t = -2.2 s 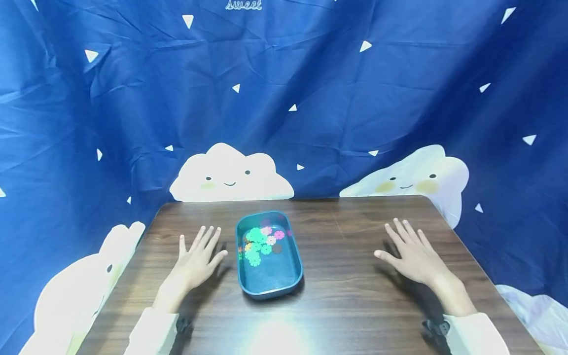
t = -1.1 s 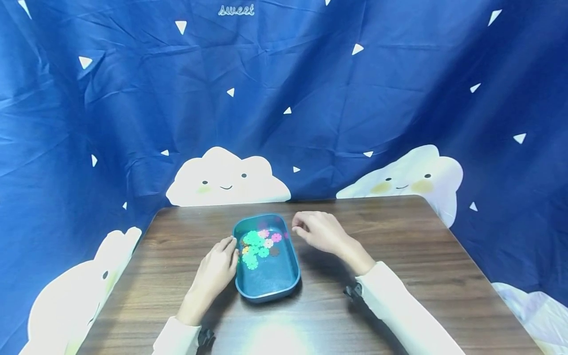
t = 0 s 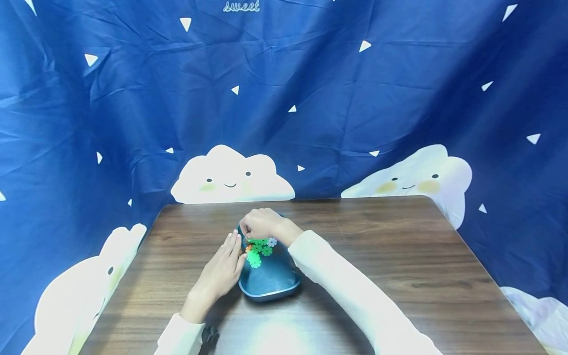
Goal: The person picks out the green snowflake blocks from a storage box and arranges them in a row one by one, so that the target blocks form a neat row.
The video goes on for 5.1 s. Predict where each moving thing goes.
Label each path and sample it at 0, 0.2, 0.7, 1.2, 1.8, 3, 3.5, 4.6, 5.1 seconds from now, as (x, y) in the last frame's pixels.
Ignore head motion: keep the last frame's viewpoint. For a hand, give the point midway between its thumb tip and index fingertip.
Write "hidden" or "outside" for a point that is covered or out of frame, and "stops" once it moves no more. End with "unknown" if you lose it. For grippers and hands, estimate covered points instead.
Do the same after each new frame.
green snowflake block: (255, 236) (255, 236) (255, 236) (253, 239) (253, 239) (257, 225) (276, 214) (319, 213) (323, 216)
right hand: (253, 235) (257, 232) (263, 232) (263, 234) (263, 234) (262, 225) (281, 215) (324, 215) (328, 217)

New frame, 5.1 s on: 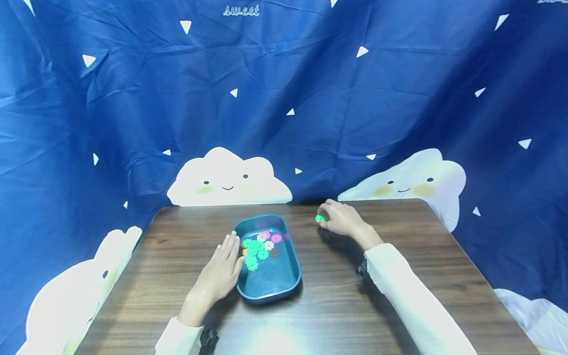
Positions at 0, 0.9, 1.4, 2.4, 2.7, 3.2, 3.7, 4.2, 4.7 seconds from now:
right hand: (325, 219) (327, 226) (327, 226) (325, 223) (312, 221) (282, 222) (260, 229) (254, 236) (251, 240)

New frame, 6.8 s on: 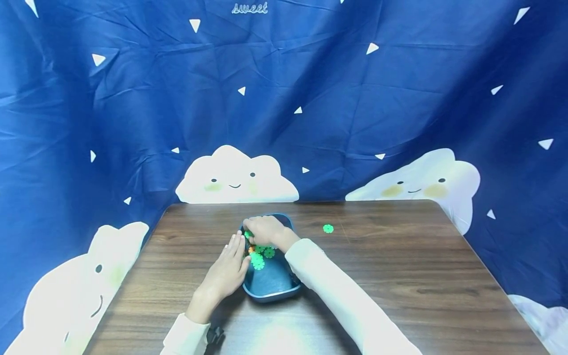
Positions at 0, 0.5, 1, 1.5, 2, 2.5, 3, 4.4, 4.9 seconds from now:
green snowflake block: (248, 235) (250, 230) (265, 221) (289, 214) (312, 216) (331, 218) (344, 224) (343, 229) (343, 229)
right hand: (253, 235) (254, 230) (270, 222) (294, 216) (318, 217) (336, 219) (350, 225) (340, 217) (305, 219)

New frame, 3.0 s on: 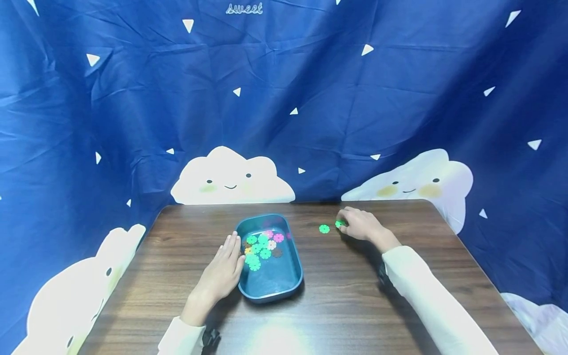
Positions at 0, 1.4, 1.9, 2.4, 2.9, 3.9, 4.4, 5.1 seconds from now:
right hand: (345, 225) (336, 217) (301, 219) (272, 225) (258, 228) (256, 243) stops

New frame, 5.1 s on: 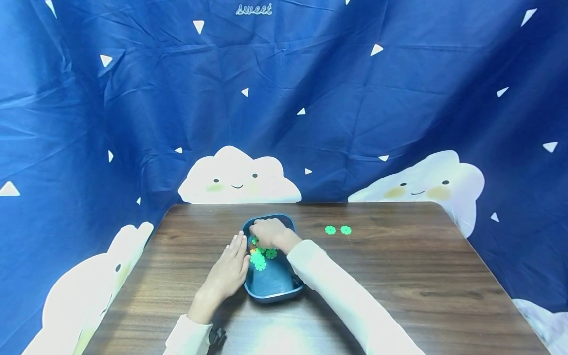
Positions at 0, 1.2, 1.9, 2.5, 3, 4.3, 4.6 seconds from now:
green snowflake block: (255, 240) (278, 222) (310, 217) (338, 218) (357, 222) (360, 230) (359, 230)
right hand: (261, 240) (283, 224) (314, 217) (344, 219) (362, 224) stops

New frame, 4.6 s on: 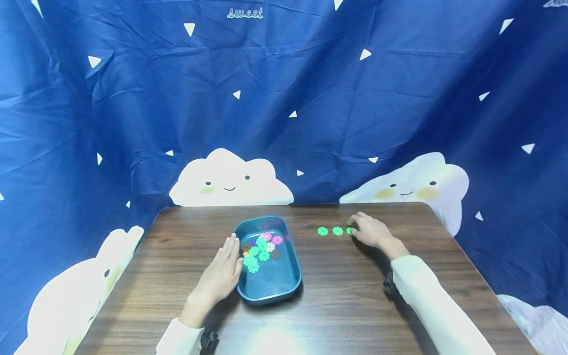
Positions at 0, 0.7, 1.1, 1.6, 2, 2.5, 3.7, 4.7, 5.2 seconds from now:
green snowflake block: (250, 261) (250, 261) (250, 261) (250, 261) (250, 261) (249, 262) (249, 261) (263, 242) (291, 230)
right hand: (355, 227) (316, 227) (291, 231) (265, 244) (258, 249) (256, 257) (258, 261) (270, 245) (296, 232)

